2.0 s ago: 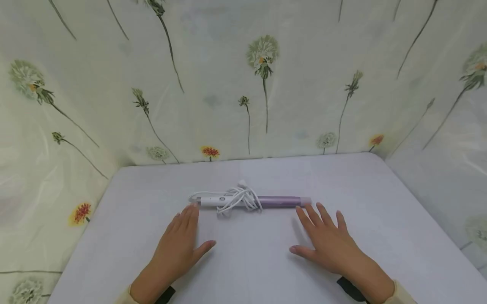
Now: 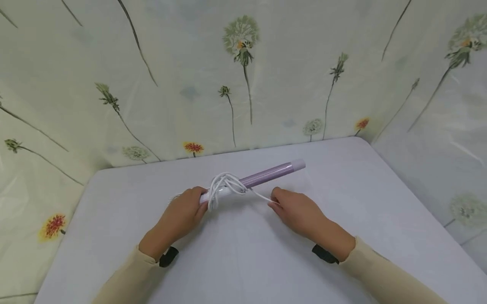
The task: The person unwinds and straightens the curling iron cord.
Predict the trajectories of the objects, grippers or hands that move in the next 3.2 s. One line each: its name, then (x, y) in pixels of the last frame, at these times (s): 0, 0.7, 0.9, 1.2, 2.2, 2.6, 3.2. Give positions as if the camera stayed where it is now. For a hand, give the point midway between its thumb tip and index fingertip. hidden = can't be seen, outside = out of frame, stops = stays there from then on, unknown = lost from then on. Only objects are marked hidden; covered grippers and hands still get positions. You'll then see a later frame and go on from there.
purple and white curling iron with cord: (240, 184) (249, 227) (242, 204) (240, 193) (246, 216) (244, 220) (234, 202)
left hand: (218, 198) (221, 227) (215, 215) (214, 209) (214, 222) (215, 224) (205, 218)
right hand: (281, 203) (307, 192) (291, 242) (270, 268) (306, 154) (261, 205) (296, 226)

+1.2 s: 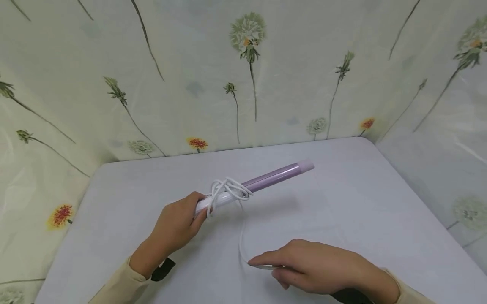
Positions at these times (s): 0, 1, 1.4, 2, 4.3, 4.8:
purple and white curling iron with cord: (243, 189) (248, 211) (246, 215) (237, 198) (203, 178) (219, 178)
left hand: (217, 205) (217, 217) (218, 219) (208, 213) (181, 203) (195, 203)
right hand: (271, 263) (309, 152) (263, 201) (298, 223) (343, 182) (233, 201)

